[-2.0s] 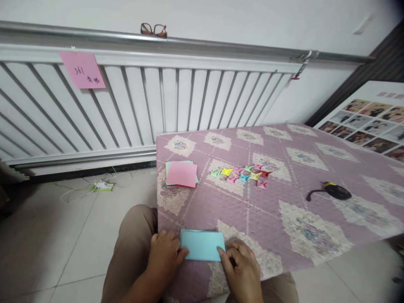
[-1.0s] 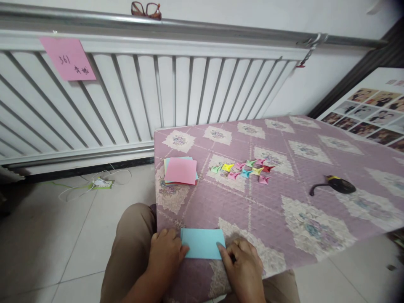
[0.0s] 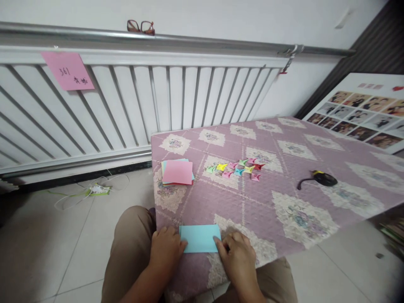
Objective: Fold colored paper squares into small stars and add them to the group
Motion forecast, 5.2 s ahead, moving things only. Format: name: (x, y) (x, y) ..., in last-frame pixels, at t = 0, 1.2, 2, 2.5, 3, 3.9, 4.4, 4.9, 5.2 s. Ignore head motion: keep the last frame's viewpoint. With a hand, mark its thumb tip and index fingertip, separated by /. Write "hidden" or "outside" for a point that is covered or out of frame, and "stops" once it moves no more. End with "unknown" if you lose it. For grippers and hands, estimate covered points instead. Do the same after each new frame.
light blue folded paper: (200, 238) (204, 240) (201, 240) (200, 239) (200, 238) (194, 244) (199, 257) (199, 247) (198, 243)
left hand: (183, 239)/(179, 243) (194, 256)/(205, 253) (177, 256)/(189, 254) (173, 257)/(180, 254) (173, 253)/(177, 254) (187, 264)/(186, 270) (183, 260)/(192, 255) (184, 256)/(189, 258) (185, 252)/(184, 256)
right hand: (216, 238)/(223, 248) (224, 244)/(221, 237) (202, 269)/(201, 252) (223, 266)/(220, 252) (200, 256)/(196, 246) (201, 256)/(196, 260) (217, 264)/(207, 265) (214, 261)/(207, 260) (211, 256)/(207, 258)

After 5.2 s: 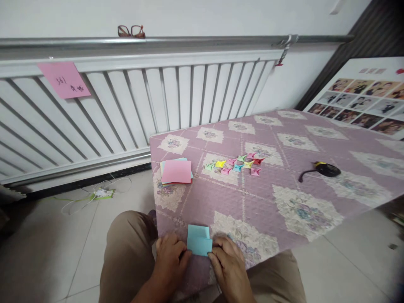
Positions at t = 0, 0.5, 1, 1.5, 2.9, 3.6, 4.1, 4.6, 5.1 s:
light blue folded paper: (199, 241) (199, 240) (199, 240) (198, 240) (200, 237) (199, 240) (198, 241) (198, 250) (196, 250)
left hand: (186, 250)/(185, 254) (189, 243)/(184, 250) (190, 242)/(185, 249) (189, 242)/(185, 248) (199, 260)/(198, 257) (184, 260)/(188, 254) (181, 254)/(183, 255) (169, 270)/(173, 250) (185, 265)/(190, 261)
right hand: (211, 252)/(208, 254) (209, 244)/(211, 253) (209, 242)/(212, 252) (209, 241)/(211, 248) (210, 262)/(201, 249) (214, 270)/(206, 256) (209, 246)/(214, 238) (213, 269)/(204, 263) (204, 266)/(197, 266)

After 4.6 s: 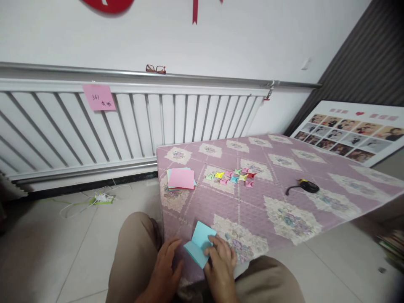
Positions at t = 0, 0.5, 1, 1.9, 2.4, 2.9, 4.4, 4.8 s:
light blue folded paper: (200, 244) (199, 243) (200, 238) (197, 235) (198, 235) (198, 235) (200, 236) (202, 236)
left hand: (175, 260)/(180, 242) (190, 255)/(194, 252) (183, 246)/(192, 245) (180, 238)/(179, 241) (180, 235)/(179, 238) (181, 233)/(178, 236) (187, 245)/(193, 244) (186, 247)/(192, 244)
right hand: (214, 260)/(206, 254) (205, 257)/(200, 256) (198, 251)/(194, 248) (198, 244)/(197, 252) (199, 240)/(200, 251) (199, 240)/(201, 251) (203, 243)/(200, 248) (193, 261)/(191, 246)

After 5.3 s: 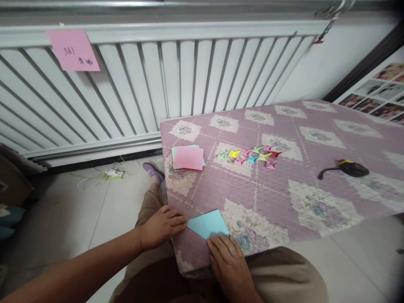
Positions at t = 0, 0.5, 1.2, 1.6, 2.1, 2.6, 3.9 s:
light blue folded paper: (209, 226) (207, 223) (210, 216) (205, 238) (203, 229) (203, 229) (206, 225)
left hand: (180, 230)/(187, 226) (181, 231)/(187, 227) (170, 227)/(177, 224) (182, 254)/(184, 236) (193, 235)/(199, 233) (187, 236)/(195, 236) (192, 221)/(187, 225)
right hand: (214, 250)/(205, 241) (200, 240)/(196, 234) (211, 226)/(208, 232) (217, 224)/(220, 224) (213, 227)/(211, 226) (215, 238)/(205, 236) (209, 232)/(211, 240)

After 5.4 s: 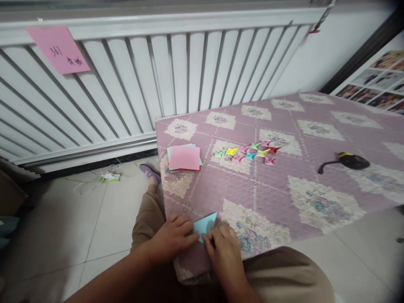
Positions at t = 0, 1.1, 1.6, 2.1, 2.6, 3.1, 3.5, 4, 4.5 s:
light blue folded paper: (204, 226) (203, 229) (201, 233) (202, 237) (203, 245) (201, 265) (206, 274) (208, 280) (216, 263)
left hand: (192, 238)/(197, 235) (177, 241)/(185, 233) (179, 241)/(185, 234) (178, 254)/(181, 234) (202, 254)/(204, 248) (193, 254)/(199, 252) (197, 264)/(202, 262) (197, 266)/(204, 264) (206, 252)/(207, 253)
right hand: (207, 232)/(210, 241) (214, 257)/(205, 246) (211, 241)/(214, 221) (209, 236)/(208, 229) (206, 250)/(209, 254) (208, 259)/(205, 244) (207, 272)/(202, 260) (213, 281)/(206, 265) (219, 257)/(226, 260)

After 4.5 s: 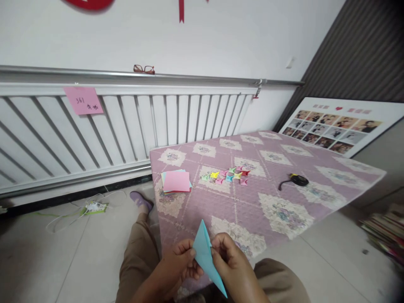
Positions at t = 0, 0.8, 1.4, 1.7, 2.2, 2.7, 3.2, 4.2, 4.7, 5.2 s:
light blue folded paper: (206, 256) (206, 265) (209, 268) (208, 273) (210, 269) (210, 267) (208, 250) (210, 253) (211, 245) (208, 247)
left hand: (198, 248)/(199, 254) (203, 252)/(206, 246) (192, 269)/(208, 241) (195, 267)/(215, 266) (203, 275)/(203, 276) (194, 267)/(194, 272) (196, 253)/(198, 234) (202, 269)/(202, 277) (200, 261)/(198, 271) (199, 259)/(194, 269)
right hand: (207, 246)/(212, 251) (218, 273)/(201, 274) (217, 275)/(209, 276) (212, 277)/(209, 283) (217, 273)/(210, 278) (224, 282)/(212, 279) (212, 263)/(214, 273) (205, 267)/(208, 272) (205, 253)/(213, 265) (203, 254)/(207, 264)

